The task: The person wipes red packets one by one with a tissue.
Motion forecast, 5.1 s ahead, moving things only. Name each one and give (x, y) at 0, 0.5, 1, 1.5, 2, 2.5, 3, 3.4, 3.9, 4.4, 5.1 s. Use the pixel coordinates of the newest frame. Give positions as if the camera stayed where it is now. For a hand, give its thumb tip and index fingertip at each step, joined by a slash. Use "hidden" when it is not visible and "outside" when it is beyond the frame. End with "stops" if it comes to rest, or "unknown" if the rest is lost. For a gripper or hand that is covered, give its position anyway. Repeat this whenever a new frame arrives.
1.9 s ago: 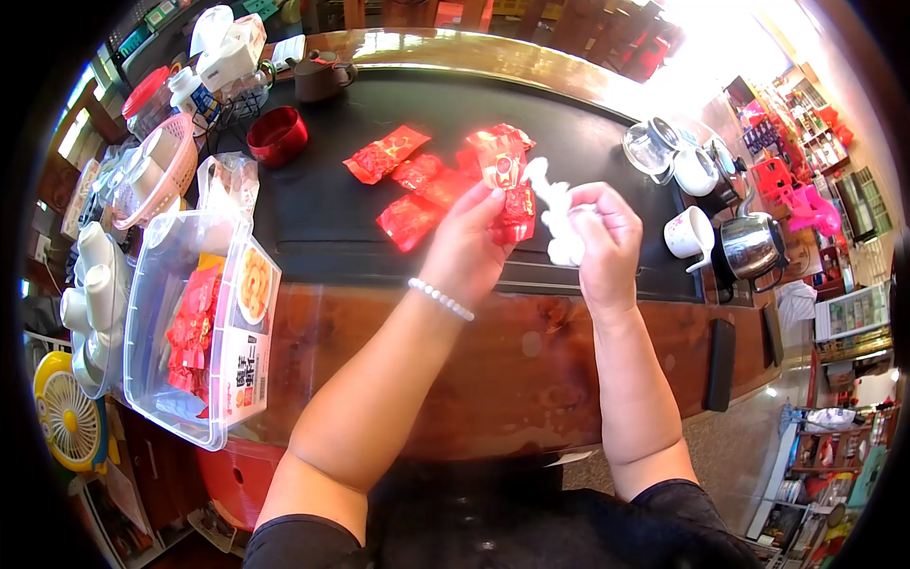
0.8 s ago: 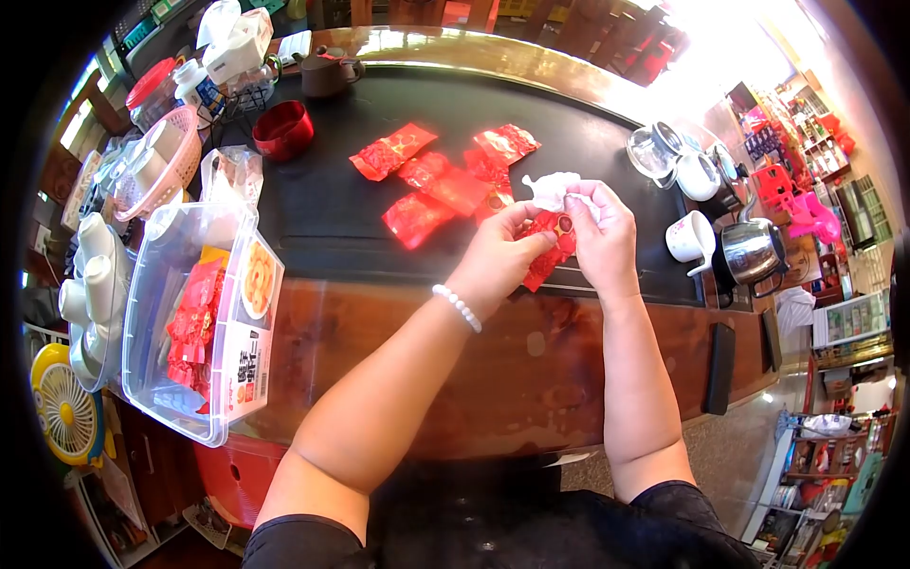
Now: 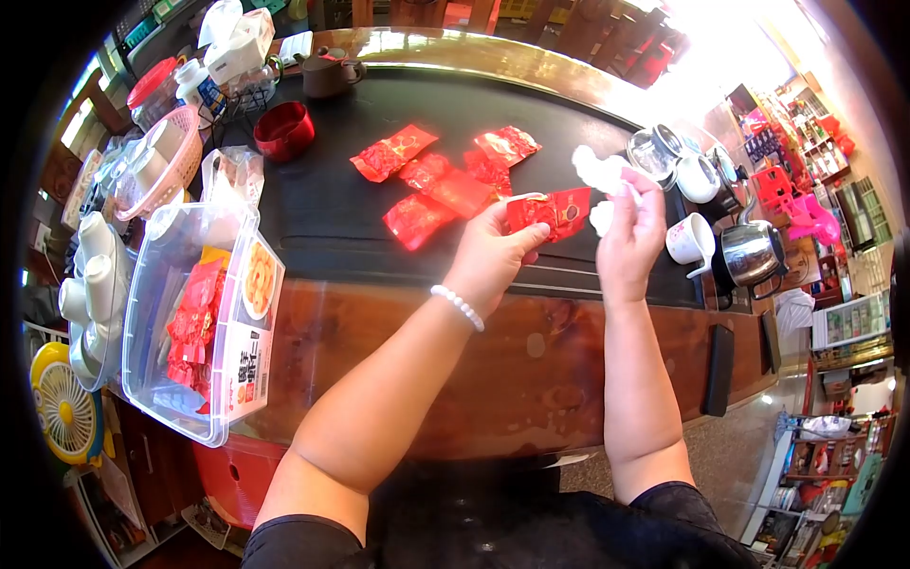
white tissue: (600, 178) (540, 185) (578, 163) (567, 193) (553, 220) (540, 228) (564, 230) (469, 275) (466, 159) (519, 200) (575, 249)
red foil packet: (549, 215) (536, 219) (544, 211) (528, 201) (520, 195) (509, 184) (509, 184) (402, 163) (195, 314) stops
red foil packet: (508, 145) (508, 145) (508, 145) (508, 145) (508, 145) (508, 145) (508, 145) (508, 145) (508, 145) (493, 168) (558, 205)
left hand: (545, 225)/(544, 205) (545, 221)/(547, 204) (540, 225)/(532, 195) (523, 204)/(524, 191) (516, 199)/(522, 187) (510, 202)/(510, 184) (496, 188)/(509, 177) (463, 185)/(492, 180) (469, 177)/(513, 180) (477, 182)/(505, 202) (531, 197)/(560, 203)
right hand: (621, 188)/(617, 173) (573, 188)/(566, 183) (594, 186)/(597, 170) (574, 193)/(580, 199) (548, 222)/(559, 217) (535, 228)/(543, 217) (541, 208)/(545, 209) (454, 183)/(448, 182) (439, 122)/(435, 115) (524, 176)/(504, 147) (573, 193)/(563, 187)

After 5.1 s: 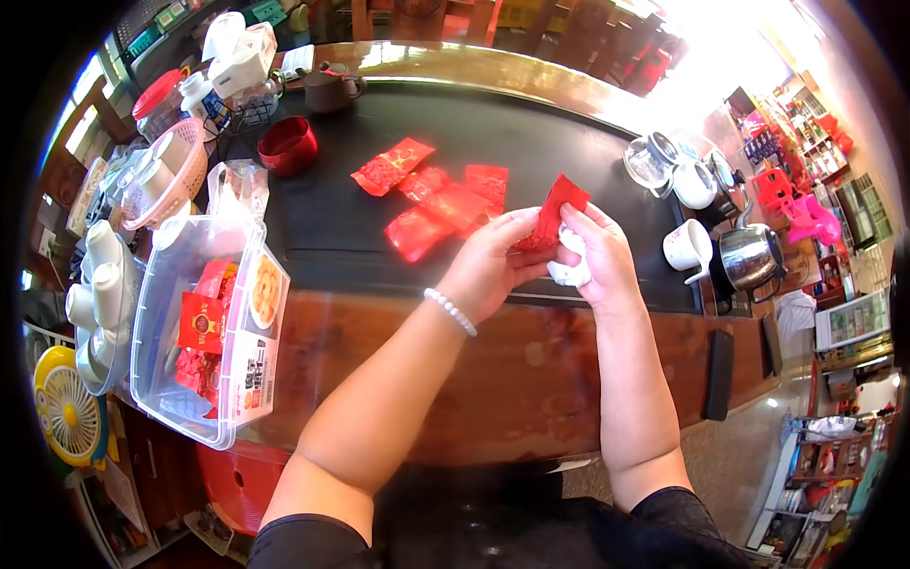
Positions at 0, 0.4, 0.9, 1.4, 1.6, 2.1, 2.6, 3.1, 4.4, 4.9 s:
white tissue: (570, 259) (557, 193) (532, 219) (518, 217) (539, 215) (559, 209) (552, 206) (605, 198) (572, 206) (586, 203)
red foil packet: (553, 216) (530, 207) (522, 190) (519, 184) (513, 188) (537, 213) (531, 233) (538, 224) (545, 239) (552, 246)
left hand: (526, 209)/(555, 214) (506, 206)/(540, 206) (493, 203)/(531, 199) (491, 201)/(529, 195) (486, 198)/(520, 192) (510, 205)/(543, 208) (508, 210)/(544, 213) (524, 216)/(543, 203) (557, 258)/(560, 218) (551, 230)/(559, 219)
right hand: (567, 204)/(558, 199) (563, 219)/(567, 179) (558, 221)/(534, 211) (519, 236)/(521, 222) (541, 227)/(542, 221) (546, 213)/(554, 204) (545, 218)/(558, 202) (613, 192)/(607, 176) (566, 205)/(573, 196) (580, 198)/(591, 191)

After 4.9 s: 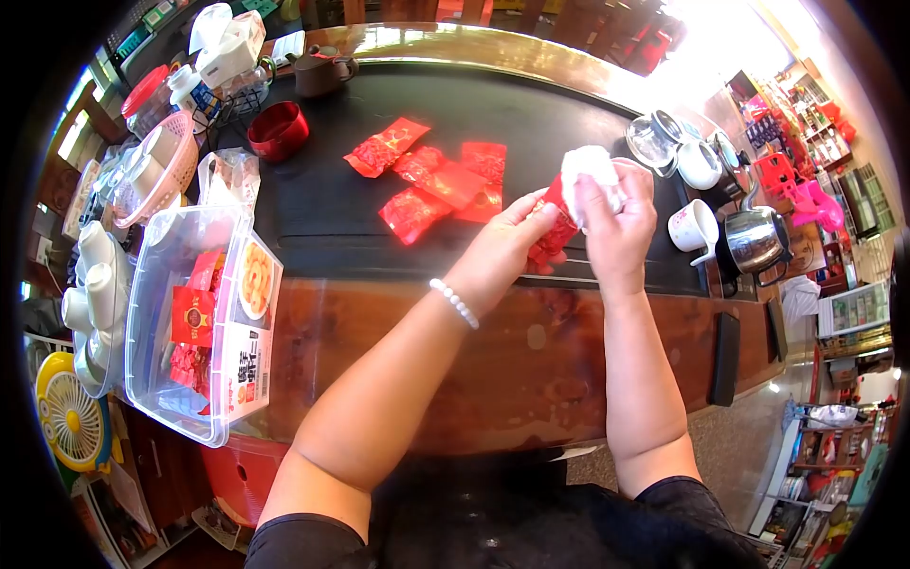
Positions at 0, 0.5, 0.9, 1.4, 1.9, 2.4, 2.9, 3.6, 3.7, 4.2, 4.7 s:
white tissue: (590, 179) (590, 189) (607, 182) (502, 220) (521, 190) (519, 200) (501, 216) (528, 198) (539, 198) (529, 201) (507, 235)
red foil packet: (555, 225) (538, 190) (543, 196) (516, 178) (518, 183) (509, 198) (507, 176) (519, 196) (521, 197) (496, 187) (486, 178)
left hand: (554, 207)/(562, 197) (512, 180)/(544, 189) (511, 186)/(555, 195) (490, 185)/(515, 198) (498, 182)/(515, 163) (501, 186)/(508, 166) (480, 171)/(502, 196) (485, 173)/(529, 171) (485, 174)/(531, 170) (471, 163)/(509, 161) (472, 171)/(515, 179)
right hand: (584, 175)/(595, 167) (586, 178)/(590, 176) (604, 173)/(610, 170) (518, 231)/(502, 225) (540, 211)/(523, 194) (541, 214)/(518, 203) (522, 236)/(501, 235) (543, 210)/(526, 198) (553, 207)/(539, 198) (538, 205)/(523, 184) (525, 230)/(504, 225)

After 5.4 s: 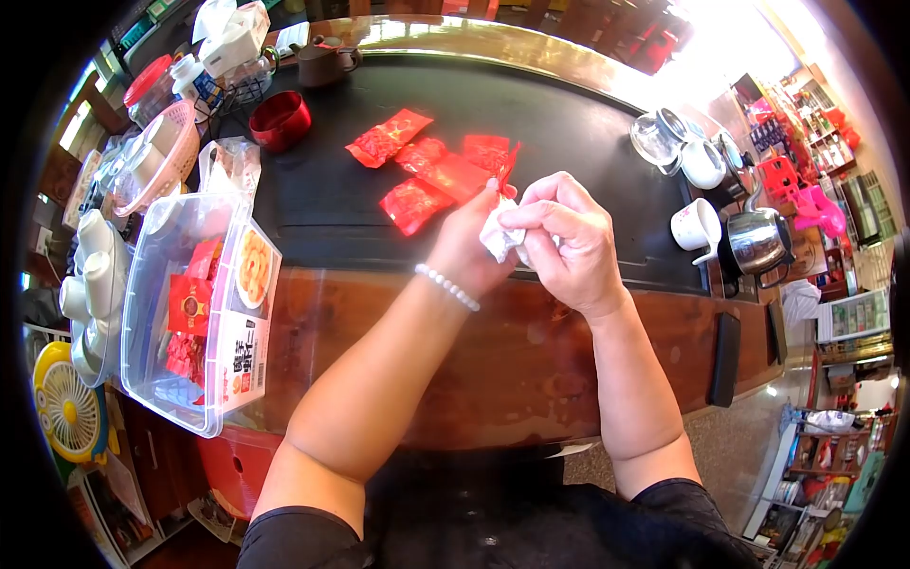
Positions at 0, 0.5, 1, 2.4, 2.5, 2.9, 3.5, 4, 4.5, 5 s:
white tissue: (505, 232) (540, 225) (563, 189) (597, 173) (585, 186) (612, 180) (549, 187) (598, 182) (591, 192) (268, 193)
red foil packet: (506, 174) (520, 208) (532, 216) (551, 206) (548, 212) (563, 202) (549, 232) (542, 186) (512, 159) (192, 296)
left hand: (490, 186)/(514, 191) (501, 167)/(522, 171) (526, 179)/(536, 184) (557, 226)/(554, 198) (558, 226)/(554, 201) (565, 216)/(564, 202) (564, 232)/(565, 223) (521, 178)/(531, 181) (517, 202)/(517, 177) (509, 208)/(516, 180)
right hand: (530, 224)/(510, 223) (526, 200)/(533, 202) (602, 169)/(581, 157) (594, 171)/(594, 147) (581, 177)/(581, 157) (615, 165)/(611, 156) (554, 191)/(542, 177) (596, 163)/(582, 161) (573, 168)/(568, 149) (251, 152)/(250, 166)

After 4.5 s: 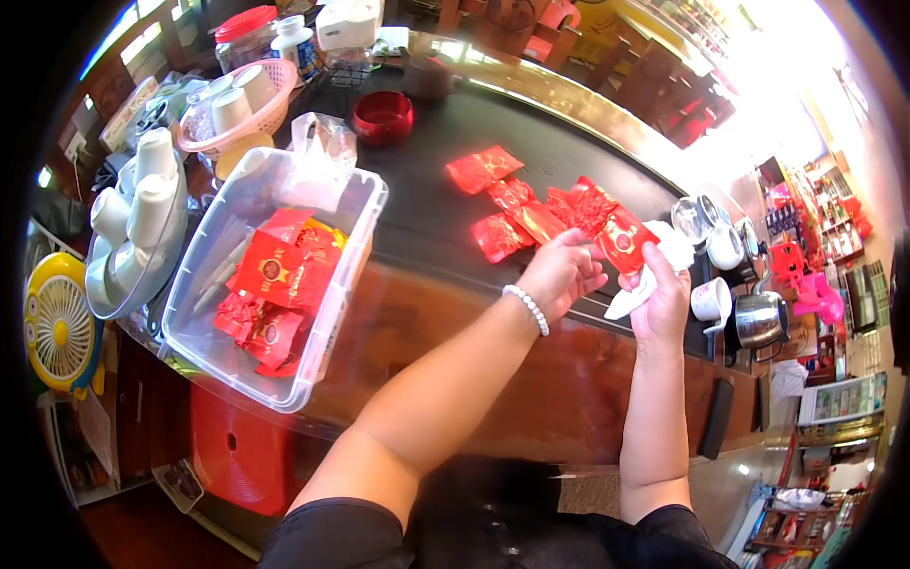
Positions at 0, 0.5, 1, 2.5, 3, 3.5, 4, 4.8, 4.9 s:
white tissue: (657, 263) (469, 196) (571, 198) (634, 336) (622, 324) (608, 325) (612, 327) (606, 334) (609, 334)
red foil packet: (604, 223) (290, 250) stops
red foil packet: (585, 214) (567, 207) (555, 202) (536, 344) (559, 354) stops
left hand: (591, 257)/(593, 235) (584, 260)/(591, 238) (588, 263)/(590, 255) (552, 332)/(526, 275) (527, 431)/(548, 382) (507, 413)/(521, 383) (503, 418)/(523, 386) (520, 411)/(543, 362) (530, 405)/(548, 358)
right hand: (649, 242)/(647, 226) (476, 157)/(445, 163) (559, 209)/(583, 184) (629, 339)/(640, 342) (614, 331)/(622, 324) (604, 327)/(615, 320) (607, 326)/(618, 321) (599, 335)/(609, 328) (601, 335)/(612, 327)

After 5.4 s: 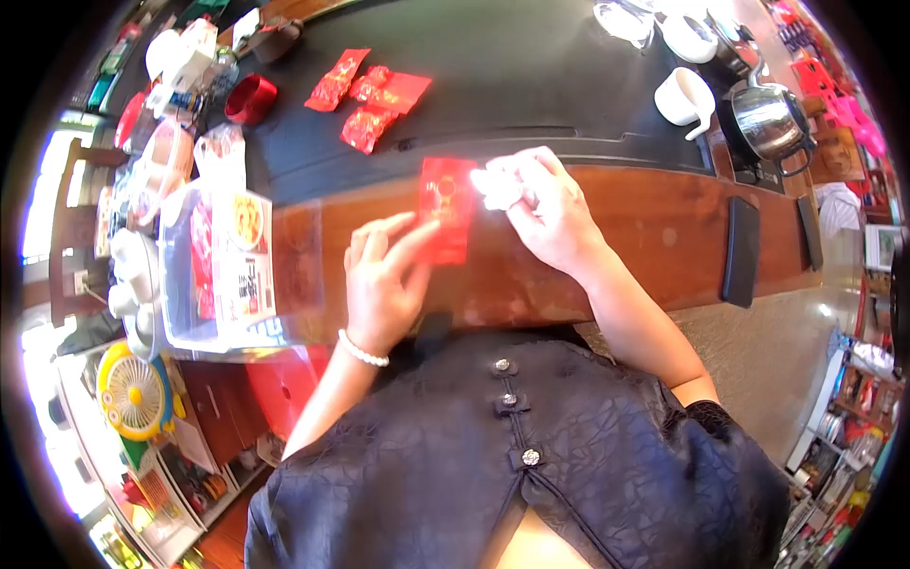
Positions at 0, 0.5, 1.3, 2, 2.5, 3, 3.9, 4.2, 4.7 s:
white tissue: (499, 186) (437, 217) (477, 175) (467, 227) (543, 208) (448, 242) (529, 211) (442, 229) (513, 250)
red foil packet: (445, 211) (445, 212) (453, 225) (462, 235) (471, 236) (465, 238) (453, 241) stops
left hand: (419, 261)/(432, 226) (421, 265)/(430, 251) (420, 271)/(426, 261) (430, 283)/(436, 273) (451, 251)/(485, 235) (429, 261)/(433, 235) (423, 297)/(432, 270) (417, 298)/(424, 274) (416, 295)/(426, 270)
right hand: (511, 197)/(503, 156) (463, 216)/(441, 193) (512, 169)/(487, 160) (508, 228)/(479, 224) (559, 203)/(541, 182) (486, 274)/(450, 261) (560, 228)/(529, 207) (470, 276)/(438, 244) (533, 252)/(535, 255)

